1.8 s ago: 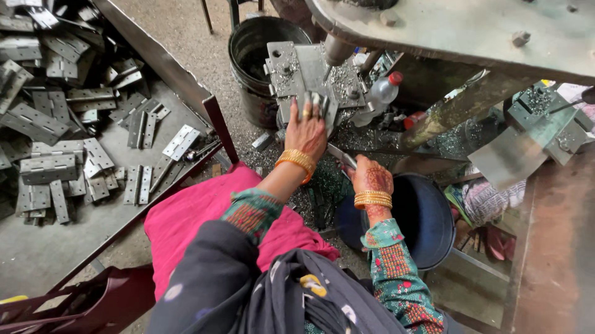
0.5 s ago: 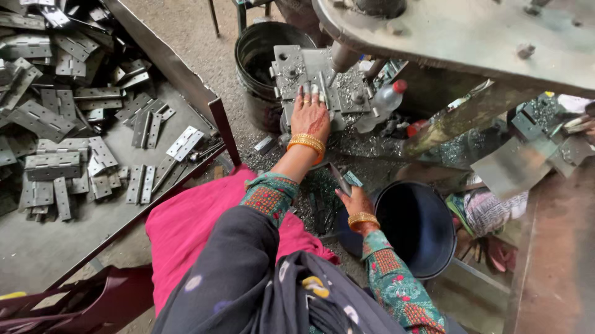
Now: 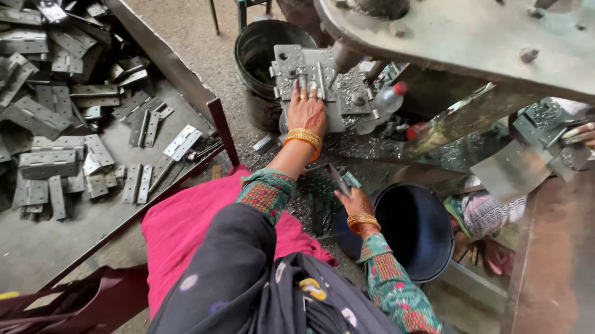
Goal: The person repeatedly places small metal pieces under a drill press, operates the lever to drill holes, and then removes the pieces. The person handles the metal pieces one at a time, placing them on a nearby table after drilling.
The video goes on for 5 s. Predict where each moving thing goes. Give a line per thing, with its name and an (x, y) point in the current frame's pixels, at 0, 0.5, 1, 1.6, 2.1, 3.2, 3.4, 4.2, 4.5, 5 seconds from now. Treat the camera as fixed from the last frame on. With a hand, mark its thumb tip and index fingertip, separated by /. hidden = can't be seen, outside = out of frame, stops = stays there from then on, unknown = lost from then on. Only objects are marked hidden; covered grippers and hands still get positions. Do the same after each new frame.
steel hinge with holes: (320, 80) (312, 68) (317, 69) stops
steel hinge with holes: (183, 143) (183, 143) (183, 143) (175, 129) (315, 104) (322, 111) (321, 115) (320, 101) (322, 101) (323, 107)
metal drill press lever: (338, 179) (334, 178) (341, 152) (337, 149) (347, 157) (348, 160) (345, 164) (337, 180) (343, 169) (341, 175)
left hand: (318, 105)/(315, 97) (312, 90)/(312, 77) (178, 166)/(174, 162) (181, 134)/(178, 134) (312, 111)/(314, 98) (338, 142)/(333, 129) (333, 132)/(325, 116) (326, 121)/(318, 116) (325, 121)/(318, 113) (324, 128)/(315, 128)
right hand: (335, 191)/(347, 192) (331, 191)/(341, 190) (353, 157)/(366, 153) (349, 154)/(362, 155) (352, 167)/(365, 162) (347, 169)/(359, 168) (348, 172)/(359, 169) (336, 189)/(348, 190) (343, 181)/(354, 183) (342, 185)/(353, 188)

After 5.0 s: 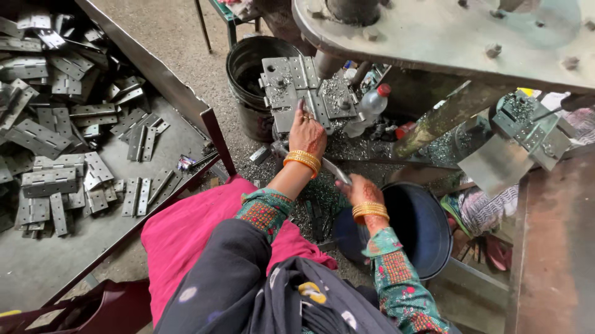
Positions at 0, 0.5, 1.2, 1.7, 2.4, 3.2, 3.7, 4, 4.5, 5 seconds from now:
steel hinge with holes: (311, 106) (312, 95) (310, 79) (307, 69) (315, 96) (295, 100) (309, 105) (306, 100) (307, 91) (303, 77)
metal drill press lever: (336, 171) (339, 169) (335, 175) (333, 172) (335, 158) (331, 158) (336, 159) (332, 177) (335, 169) (333, 176)
left hand: (314, 126)/(306, 127) (314, 116)/(308, 111) (306, 105)/(304, 98) (306, 88)/(303, 83) (321, 108)/(320, 109) (305, 116)/(297, 94) (312, 107)/(303, 94) (311, 109)/(303, 95) (309, 102)/(303, 89) (308, 100)/(303, 94)
right hand: (337, 180)/(349, 183) (340, 185)/(352, 189) (328, 187)/(340, 189) (332, 183)/(343, 186) (336, 163)/(351, 163) (341, 171)/(353, 167) (339, 171)/(352, 169) (334, 187)/(345, 187) (335, 181)/(348, 186) (332, 186)/(345, 188)

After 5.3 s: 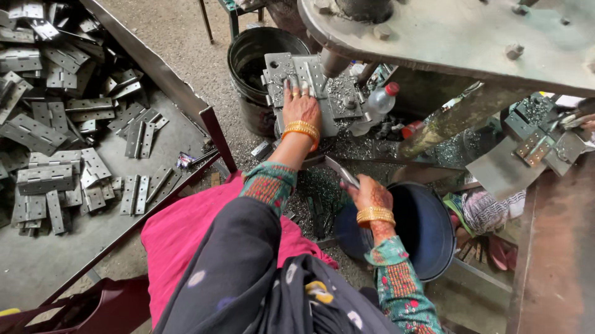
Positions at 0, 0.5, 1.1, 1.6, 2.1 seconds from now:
metal drill press lever: (340, 171) (342, 175) (344, 169) (355, 172) (355, 172)
left hand: (310, 104)/(306, 95) (307, 105)/(305, 98) (185, 216)/(175, 202) (181, 236)/(174, 221) (175, 238)/(170, 225)
right hand: (345, 187)/(357, 191) (348, 188)/(360, 178) (344, 187)/(359, 176) (318, 230)/(320, 223) (389, 109)/(401, 93)

